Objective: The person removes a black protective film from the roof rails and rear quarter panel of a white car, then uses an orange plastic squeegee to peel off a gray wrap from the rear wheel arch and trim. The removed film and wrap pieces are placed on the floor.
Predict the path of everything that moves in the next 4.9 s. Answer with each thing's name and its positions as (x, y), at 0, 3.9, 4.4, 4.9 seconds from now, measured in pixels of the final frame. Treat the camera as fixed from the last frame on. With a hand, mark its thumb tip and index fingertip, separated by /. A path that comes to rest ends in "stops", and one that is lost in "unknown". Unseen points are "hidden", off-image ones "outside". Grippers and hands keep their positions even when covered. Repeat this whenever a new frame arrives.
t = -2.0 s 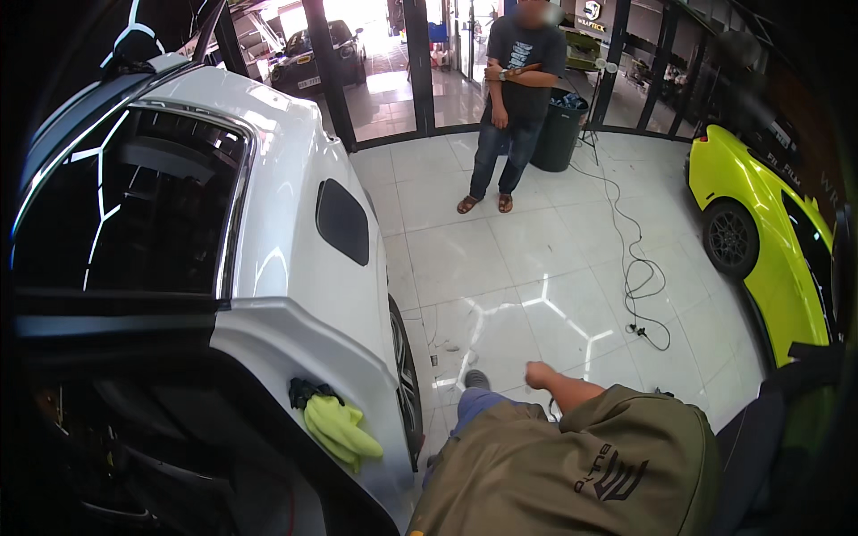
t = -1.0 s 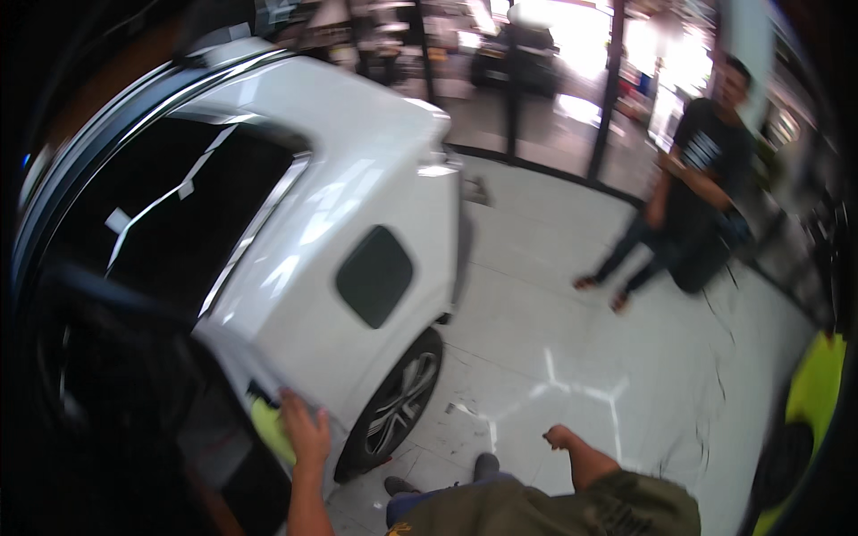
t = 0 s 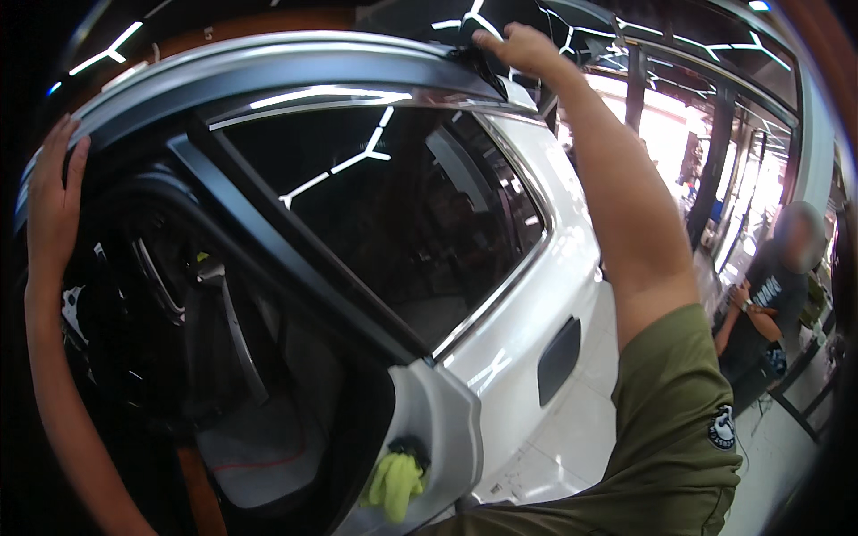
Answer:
right hand: (474, 40)/(504, 41) (179, 76)/(214, 74) (154, 75)/(191, 63) (178, 56)/(191, 80)

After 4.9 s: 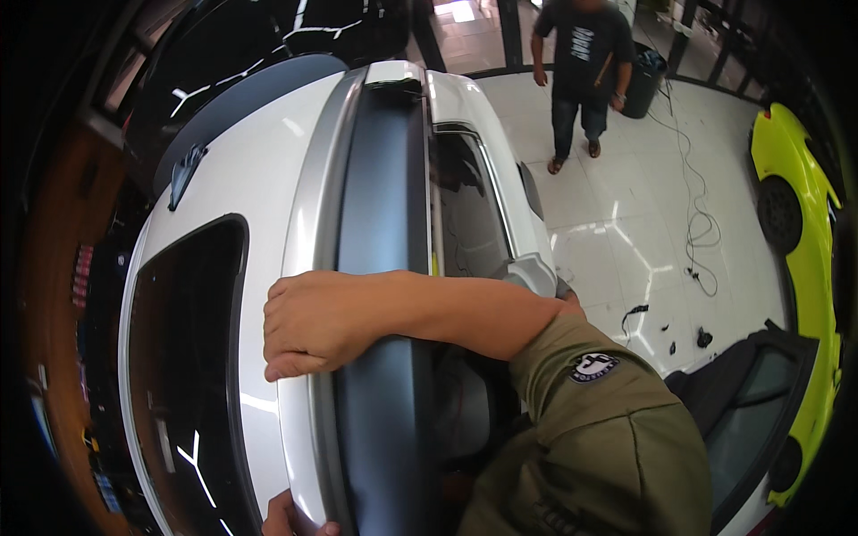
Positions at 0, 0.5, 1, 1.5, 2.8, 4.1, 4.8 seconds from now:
small blue-gray vinyl scrap: (395, 86) (395, 86) (401, 77) (417, 118) (661, 265) hidden (586, 290)
left hand: (339, 524)/(300, 493) (343, 511)/(298, 483) (347, 506)/(304, 482) (344, 493)/(305, 475) (361, 394)/(314, 341) (340, 415)/(295, 356) (299, 428)/(238, 366)
right hand: (279, 379)/(298, 360) (400, 92)/(416, 64) (415, 58)/(418, 72) (429, 97)/(427, 118) (659, 245)/(664, 250) (486, 189)/(477, 173) (517, 338)/(518, 331)

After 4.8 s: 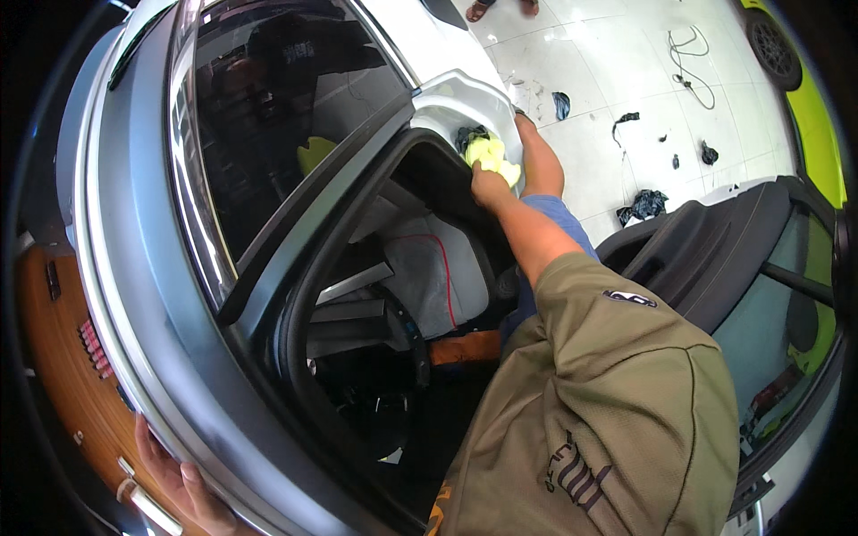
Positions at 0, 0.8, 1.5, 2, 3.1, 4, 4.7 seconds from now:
long blue-gray vinyl wrap strip: (150, 228) (150, 228) (156, 115) (144, 104) (166, 58) (156, 74) (152, 105)
left hand: (182, 461)/(136, 410) (197, 453)/(162, 397) (112, 92)/(92, 66) (126, 67)/(126, 76) (121, 89)/(124, 65) (111, 103)/(117, 90) (117, 152)/(118, 136)
right hand: (477, 179)/(478, 170) outside (123, 30)/(140, 23) (125, 41)/(138, 40) (219, 13)/(209, 10) (211, 35)/(184, 31) (228, 72)/(197, 72)

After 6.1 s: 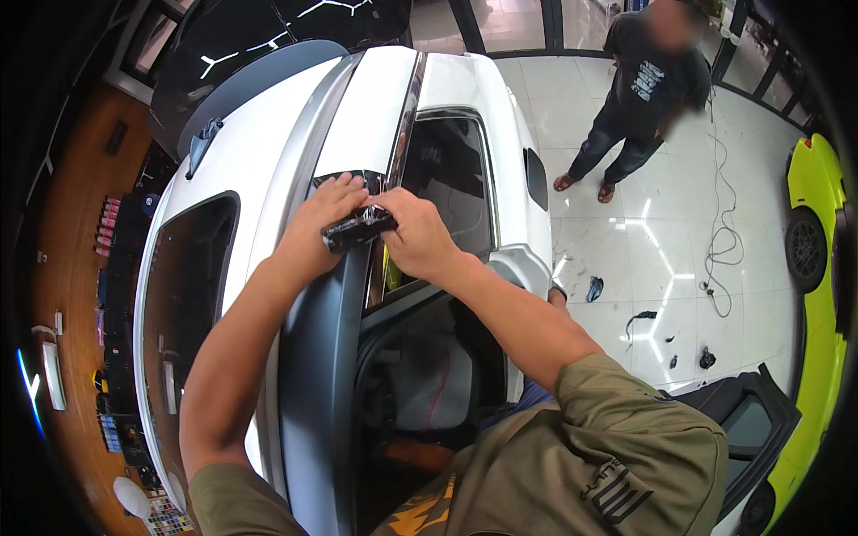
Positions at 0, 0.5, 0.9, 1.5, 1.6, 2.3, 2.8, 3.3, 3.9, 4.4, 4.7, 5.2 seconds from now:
long blue-gray vinyl wrap strip: (357, 228) (365, 334) (400, 344) (382, 320) (389, 347) (378, 442) (387, 415) (411, 455) (349, 284) (294, 324) (318, 298) (326, 321)
left hand: (346, 224)/(363, 192) (361, 361)/(374, 323) (315, 265)/(338, 235) (321, 308)/(336, 280) (326, 335)/(344, 309) (340, 449)/(363, 428) (320, 361)/(338, 327) (363, 444)/(373, 419) (298, 335)/(283, 347) (298, 368)/(268, 326) (311, 360)/(311, 346) (315, 375)/(323, 365)
right hand: (385, 226)/(367, 205) (411, 379)/(383, 359) (432, 434)/(424, 334) (362, 283)/(344, 268) (370, 308)/(350, 293) (391, 423)/(368, 409) (393, 436)/(379, 415) (475, 486)/(442, 468) (349, 347)/(351, 315) (335, 358)/(337, 349) (332, 356)/(330, 351) (360, 378)/(344, 367)

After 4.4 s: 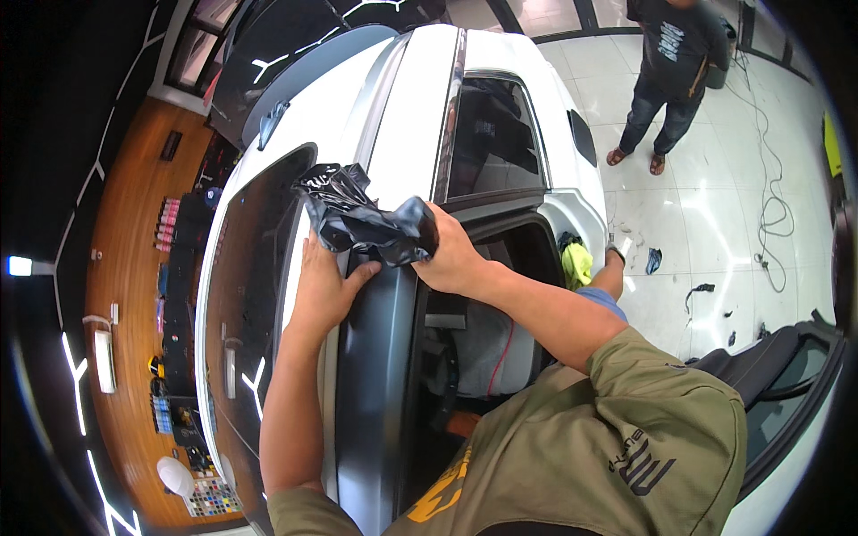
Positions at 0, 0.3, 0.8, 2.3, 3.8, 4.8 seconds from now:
long blue-gray vinyl wrap strip: (369, 218) (391, 195) (398, 213) (406, 194) (401, 200) (406, 192)
left hand: (367, 264)/(344, 224) (381, 252)/(382, 240) (384, 265)/(392, 252) (388, 230)/(387, 212) (381, 228)/(376, 218) (372, 230)/(368, 221)
right hand: (404, 250)/(406, 239) (401, 246)/(400, 243) (425, 268)/(411, 251) (422, 209)/(419, 216) (429, 234)/(430, 223) (426, 244)/(427, 238)

